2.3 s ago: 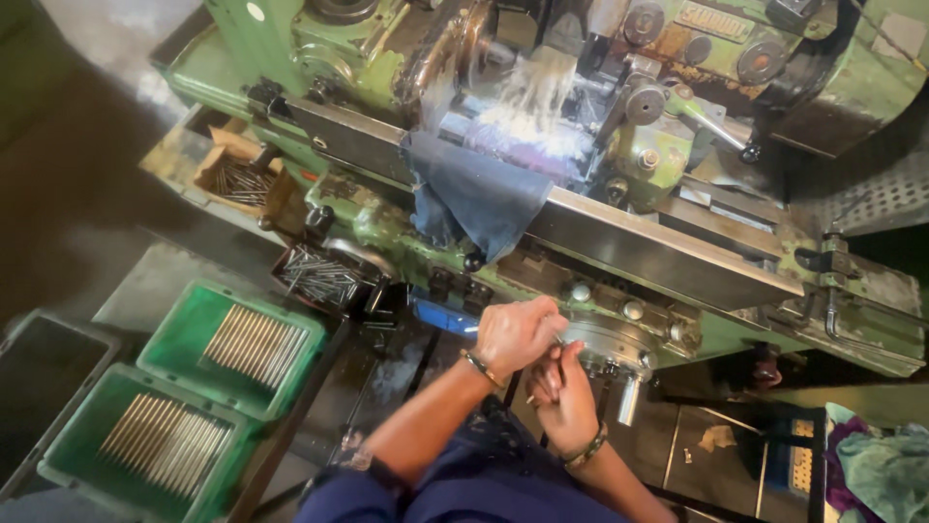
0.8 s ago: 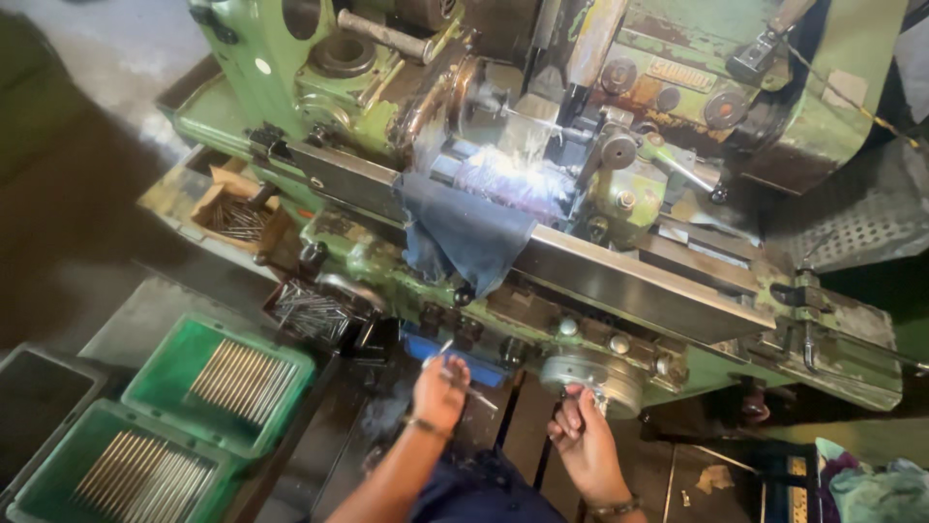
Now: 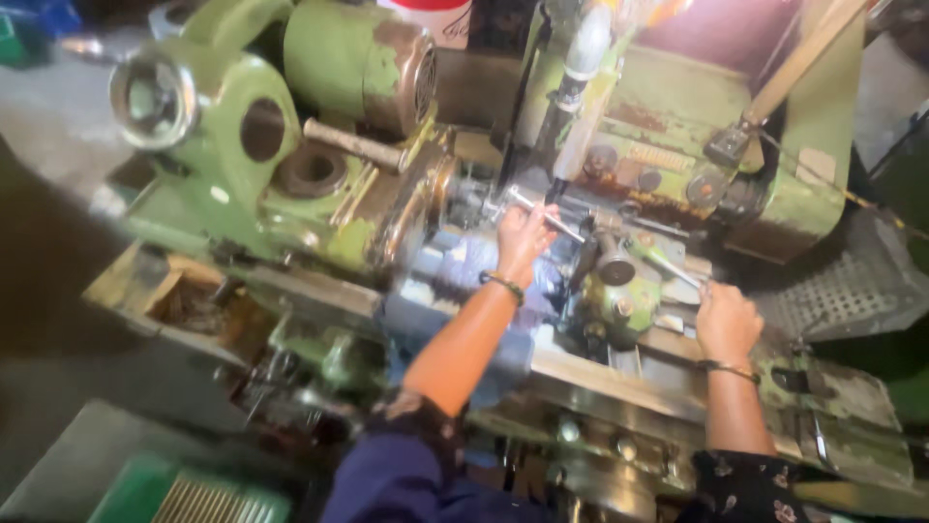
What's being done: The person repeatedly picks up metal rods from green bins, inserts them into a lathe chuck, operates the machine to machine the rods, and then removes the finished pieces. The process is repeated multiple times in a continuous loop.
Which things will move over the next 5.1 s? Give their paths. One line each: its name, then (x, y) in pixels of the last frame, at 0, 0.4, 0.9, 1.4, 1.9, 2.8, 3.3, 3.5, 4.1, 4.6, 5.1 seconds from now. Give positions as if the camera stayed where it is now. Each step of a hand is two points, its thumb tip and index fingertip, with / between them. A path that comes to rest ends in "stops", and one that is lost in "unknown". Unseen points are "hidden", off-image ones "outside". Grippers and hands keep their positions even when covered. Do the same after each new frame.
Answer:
steel rod: (552, 219) (533, 210) (525, 207) (520, 200) (516, 193) (507, 214) (513, 211) (516, 209) stops
steel rod: hidden hidden hidden hidden (535, 230) hidden hidden (518, 257) (544, 290) (586, 346) (525, 421)
small metal clamp collar with pin: (515, 196) (500, 199) (495, 197) (488, 189) (486, 184) (482, 202) (484, 200) stops
small metal clamp collar with pin: (488, 205) (488, 205) (488, 205) (488, 205) hidden hidden hidden hidden hidden (584, 316) (517, 415)
tailstock lever with black knob: (671, 267) (667, 262) (664, 269) (660, 265) (650, 270) (646, 267) (650, 270) (651, 270) (669, 262) stops
left hand: (539, 208)/(542, 210) (520, 213)/(530, 223) (526, 219)/(533, 225) (522, 212)/(528, 219) (517, 210)/(522, 218) (510, 225)/(511, 232) (510, 224)/(513, 226) (509, 223)/(514, 224) (499, 221)/(494, 233) (603, 312)/(613, 310) (538, 430)/(526, 399)
right hand: (703, 290)/(708, 286) (693, 290)/(698, 285) (694, 304)/(695, 294) (693, 296)/(692, 291) (679, 300)/(685, 314) (675, 297)/(679, 302) (676, 298)/(683, 304) (676, 295)/(682, 308) (756, 327)/(755, 316) (667, 462)/(679, 452) (633, 428)/(624, 430)

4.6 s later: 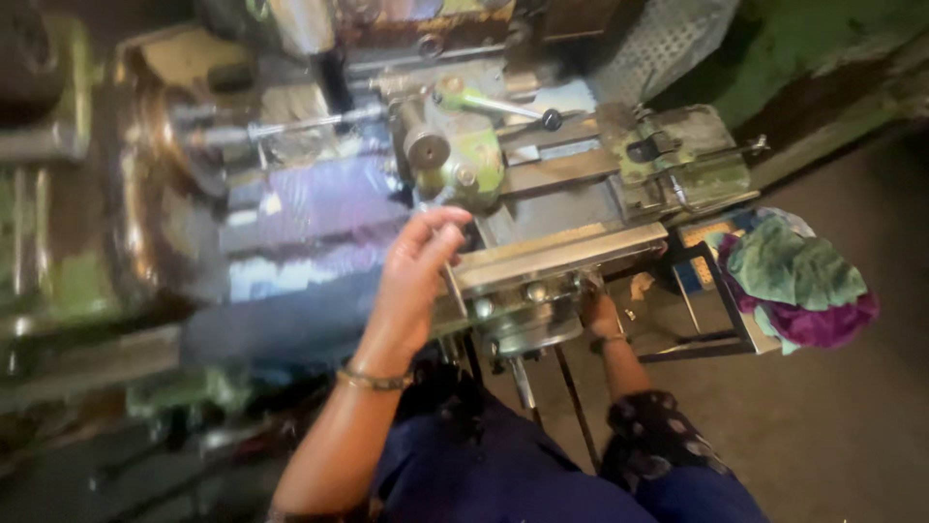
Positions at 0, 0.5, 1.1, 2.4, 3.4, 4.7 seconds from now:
steel rod: (454, 288) (437, 377) outside outside hidden hidden
steel rod: hidden hidden hidden hidden outside (406, 476)
small metal clamp collar with pin: (440, 232) (437, 400) outside outside outside outside
small dark hex key: hidden hidden (358, 471) hidden hidden (441, 467)
left hand: (453, 231)/(464, 218) (457, 379)/(429, 353) (341, 517)/outside outside outside (338, 498)/(382, 451)
right hand: (583, 284)/(589, 268) (544, 278)/(537, 282) (361, 455)/(354, 481) (271, 507)/(273, 499) (265, 508)/(270, 503) (425, 478)/(418, 461)

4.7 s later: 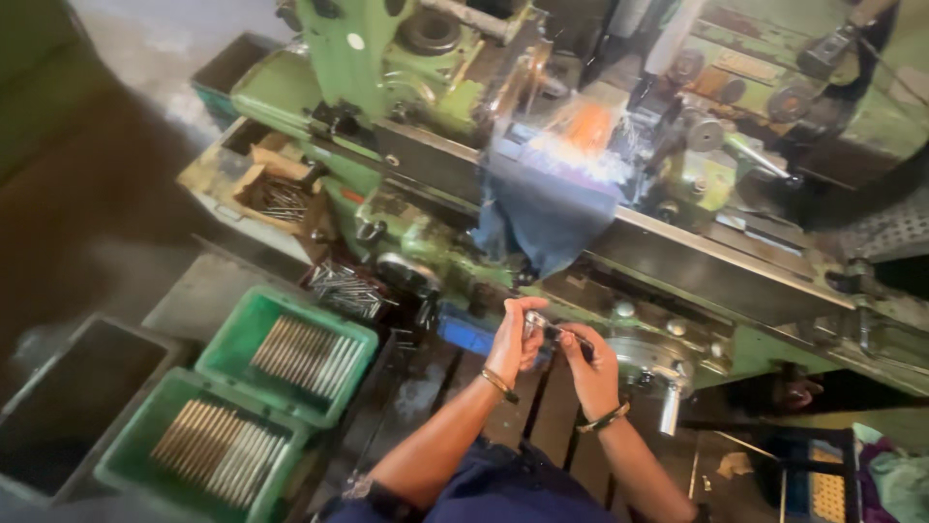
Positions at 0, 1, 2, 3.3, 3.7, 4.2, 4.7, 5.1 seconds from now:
steel rod: (552, 327) (568, 328) (589, 395) (569, 358) (552, 367) (570, 326) (645, 135) (613, 129)
small metal clamp collar with pin: (533, 320) hidden (591, 330) (545, 317) (521, 342) (542, 294) (616, 100) (584, 116)
small dark hex key: (578, 340) (600, 355) (621, 327) (697, 320) (689, 380) (714, 367) (792, 207) hidden
tailstock lever with black knob: (758, 157) (758, 157) (758, 157) (758, 157) (758, 157) (758, 157) (758, 157) (732, 160)
left hand: (511, 300)/(543, 305) (603, 324)/(596, 327) (588, 311)/(593, 334) (559, 311)/(558, 315) (543, 354)/(534, 344) (566, 315)/(556, 300) (640, 122)/(633, 120) (603, 115)/(607, 122)
right hand: (565, 336)/(561, 329) (615, 355)/(600, 369) (616, 332)/(623, 323) (686, 319)/(684, 315) (677, 366)/(670, 354) (703, 356)/(700, 346) (785, 203)/(774, 200) (750, 176)/(754, 175)

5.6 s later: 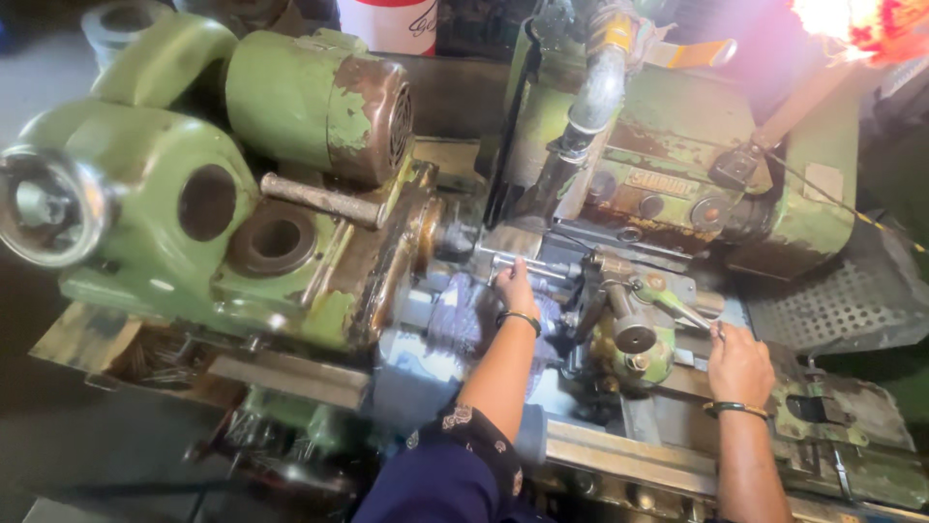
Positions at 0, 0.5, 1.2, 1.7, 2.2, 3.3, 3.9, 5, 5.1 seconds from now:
steel rod: (523, 259) (523, 259) (532, 262) (530, 276) hidden (514, 286) (683, 332) outside outside
steel rod: (533, 270) (536, 272) (530, 257) (526, 247) (516, 265) (519, 264) (574, 286) stops
small metal clamp collar with pin: (480, 248) (480, 248) (480, 248) hidden hidden hidden (606, 293) outside outside
small metal clamp collar with pin: (496, 263) (505, 259) (499, 260) (491, 243) (483, 259) (479, 255) (534, 275) stops
tailstock lever with black knob: (685, 309) (685, 312) (686, 311) (681, 317) (676, 321) (683, 313) (754, 339) stops
left hand: (519, 256)/(525, 264) (528, 258)/(531, 267) (523, 255)/(527, 263) (513, 243)/(516, 249) (505, 256)/(507, 261) (496, 258)/(497, 258) (615, 301)/(618, 294) outside outside
right hand: (714, 330)/(719, 327) (715, 336)/(721, 332) (714, 336)/(721, 332) (709, 345)/(716, 353) (707, 345)/(714, 350) (711, 336)/(712, 325) outside (625, 494)/(635, 476) (565, 488)/(559, 466)

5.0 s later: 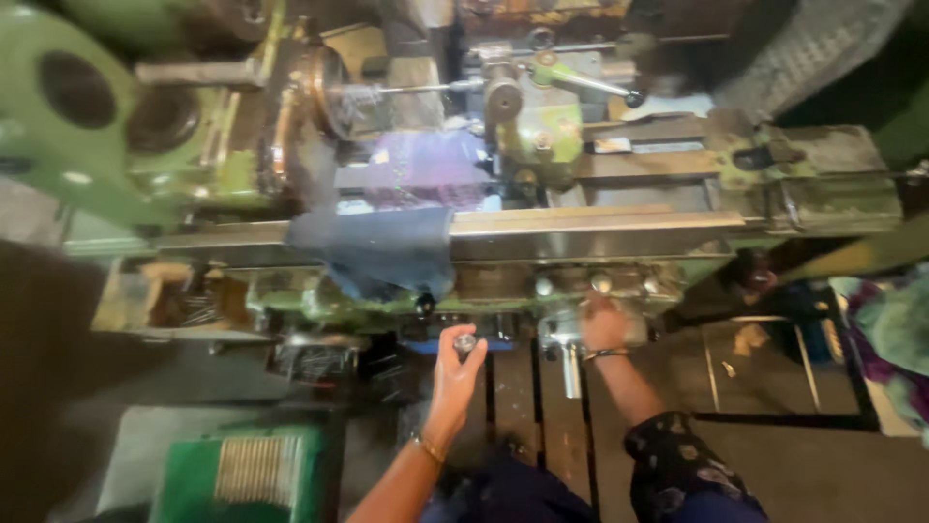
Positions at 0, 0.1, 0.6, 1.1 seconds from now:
steel rod: (466, 346) (443, 357) (449, 437) (451, 437)
small metal clamp collar with pin: (464, 344) (441, 354) (433, 406) (426, 405)
left hand: (484, 344)/(472, 331) (460, 358)/(446, 343) (449, 409)/(437, 394) (429, 402)/(428, 393)
right hand: (580, 303)/(588, 288) (530, 314)/(525, 299) (495, 299)/(505, 295) (501, 336)/(508, 323)

